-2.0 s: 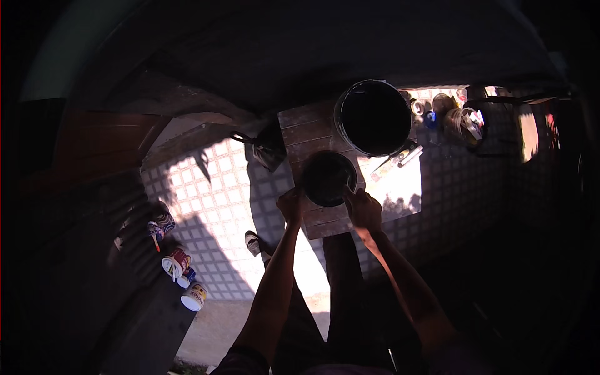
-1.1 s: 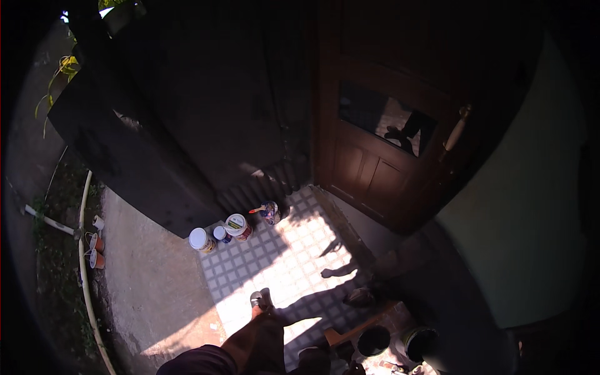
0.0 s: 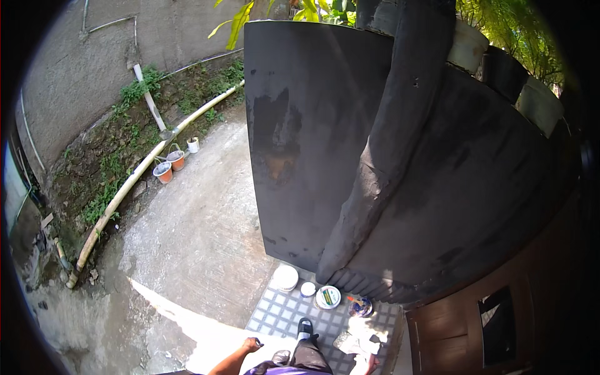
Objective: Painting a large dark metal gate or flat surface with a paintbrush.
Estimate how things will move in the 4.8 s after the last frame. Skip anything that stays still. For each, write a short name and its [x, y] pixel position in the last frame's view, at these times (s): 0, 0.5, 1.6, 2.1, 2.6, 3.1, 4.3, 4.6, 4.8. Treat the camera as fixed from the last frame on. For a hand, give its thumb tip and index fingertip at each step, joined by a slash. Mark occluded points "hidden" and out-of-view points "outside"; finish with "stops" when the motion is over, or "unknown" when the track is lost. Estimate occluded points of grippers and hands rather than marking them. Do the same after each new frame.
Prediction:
wide paintbrush with red-tipped handle: [356, 347] [326, 246] [298, 251] [288, 264] [298, 281] [312, 123] [265, 66] [276, 76] [265, 148]
left hand: [263, 344]/[260, 343] [218, 333]/[219, 330] [250, 131]/[250, 120] [254, 107]/[249, 98] [248, 93]/[252, 89] [257, 66]/[273, 62] [268, 19]/[284, 23] stops
right hand: [367, 351]/[361, 349] [340, 249]/[334, 251] [298, 264]/[296, 262] [285, 276]/[297, 269] [300, 286]/[301, 290] [293, 139]/[300, 144] [259, 72]/[255, 80] [269, 83]/[267, 93] [266, 151]/[263, 161]

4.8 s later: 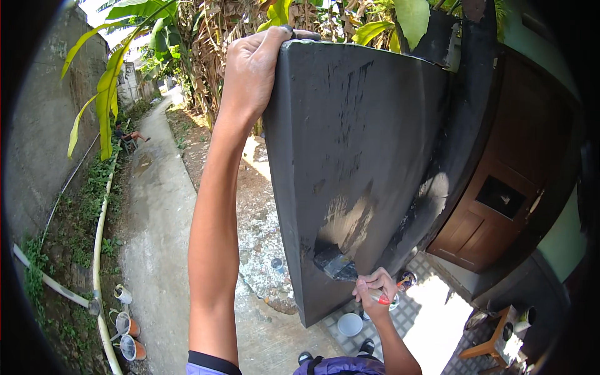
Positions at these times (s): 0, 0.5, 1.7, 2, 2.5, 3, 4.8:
wide paintbrush with red-tipped handle: [349, 273] [396, 93] [423, 114] [366, 267] [404, 211] [425, 113] [360, 317]
left hand: [282, 30]/[303, 39] [287, 25]/[303, 44] [268, 32]/[292, 41] [264, 34]/[288, 45] [256, 35]/[282, 42] [261, 32]/[291, 42] [261, 32]/[279, 48]
right hand: [362, 276]/[373, 286] [410, 73]/[441, 108] [446, 115]/[456, 136] [378, 261]/[383, 272] [429, 192]/[432, 205] [486, 128]/[468, 138] [352, 295]/[355, 305]

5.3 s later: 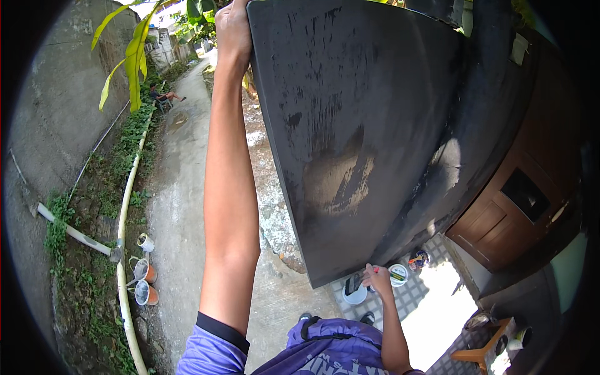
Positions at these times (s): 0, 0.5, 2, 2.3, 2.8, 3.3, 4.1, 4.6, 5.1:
wide paintbrush with red-tipped handle: [358, 280] [342, 285] [318, 256] [348, 154] [317, 179] [334, 207] [325, 252] [347, 137] [354, 234]
left hand: outside outside outside outside/[277, 1] outside outside/[278, 3] outside outside outside
right hand: [369, 264]/[367, 271] [349, 293]/[348, 289] [319, 263]/[320, 278] [354, 176]/[356, 208] [316, 197]/[330, 216] [341, 232]/[360, 208] [331, 259]/[332, 249] [343, 170]/[347, 151] [355, 256]/[360, 241]

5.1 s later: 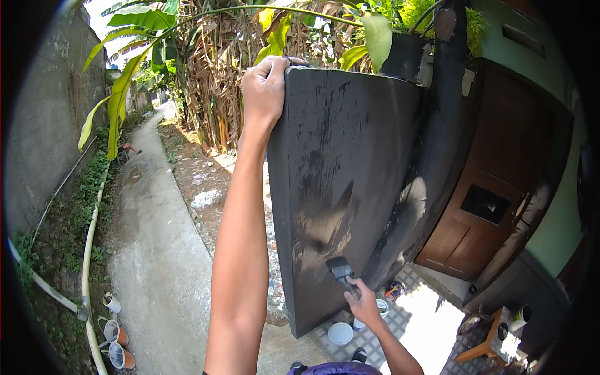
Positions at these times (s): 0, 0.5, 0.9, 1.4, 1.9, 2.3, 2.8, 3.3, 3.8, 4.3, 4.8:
wide paintbrush with red-tipped handle: [344, 275] [342, 161] [341, 302] [344, 184] [339, 305] [392, 153] [346, 337] [372, 195] [352, 235] [342, 303] [363, 137]
left hand: [284, 59]/[299, 64] [272, 60]/[289, 66] [257, 64]/[278, 70] [239, 53]/[257, 61] [217, 57]/[233, 60] [248, 39]/[261, 46] [244, 44]/[264, 59] [257, 55]/[268, 66] [267, 55]/[280, 62] [267, 53]/[277, 66] [279, 48]/[296, 60]
right hand: [349, 294]/[351, 279] [347, 198]/[347, 170] [346, 313]/[346, 298] [347, 207]/[351, 188] [343, 308]/[343, 299] [390, 184]/[385, 177] [348, 336]/[354, 338] [394, 206]/[388, 190] [362, 266]/[355, 247] [352, 310]/[350, 304] [383, 171]/[383, 146]

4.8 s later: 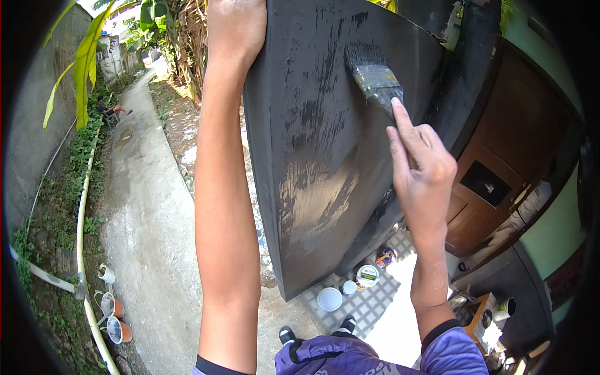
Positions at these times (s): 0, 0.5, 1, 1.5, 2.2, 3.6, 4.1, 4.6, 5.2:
wide paintbrush with red-tipped handle: [382, 92] [383, 354] [396, 373] outside outside [516, 321] [508, 308] stops
right hand: [403, 141]/[409, 108] [378, 352]/[382, 357] outside outside outside [519, 324]/[517, 325] [509, 306]/[508, 307] stops

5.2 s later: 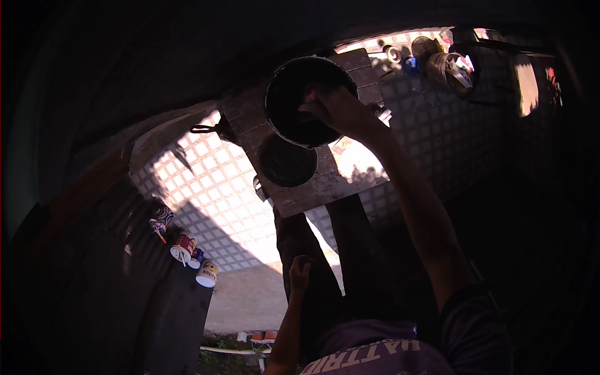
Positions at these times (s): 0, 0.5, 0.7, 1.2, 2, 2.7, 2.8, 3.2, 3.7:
wide paintbrush with red-tipped handle: [309, 106] [316, 98] [311, 114] [338, 141] [305, 169] [314, 226] [317, 223] [338, 275] [326, 278]
left hand: [308, 263]/[306, 257] [310, 262]/[306, 254] [312, 260]/[308, 253] [311, 259]/[307, 252] [302, 265]/[297, 255] [231, 267]/[229, 255] [224, 275]/[226, 263] [269, 282]/[266, 273] [306, 304]/[303, 298]
right hand: [304, 105]/[309, 93] [309, 97]/[316, 89] [304, 110]/[311, 104] [372, 115]/[357, 128] [307, 171]/[308, 164] [346, 242]/[346, 237] [343, 251]/[344, 242] [230, 269]/[224, 250] [233, 288]/[224, 274]

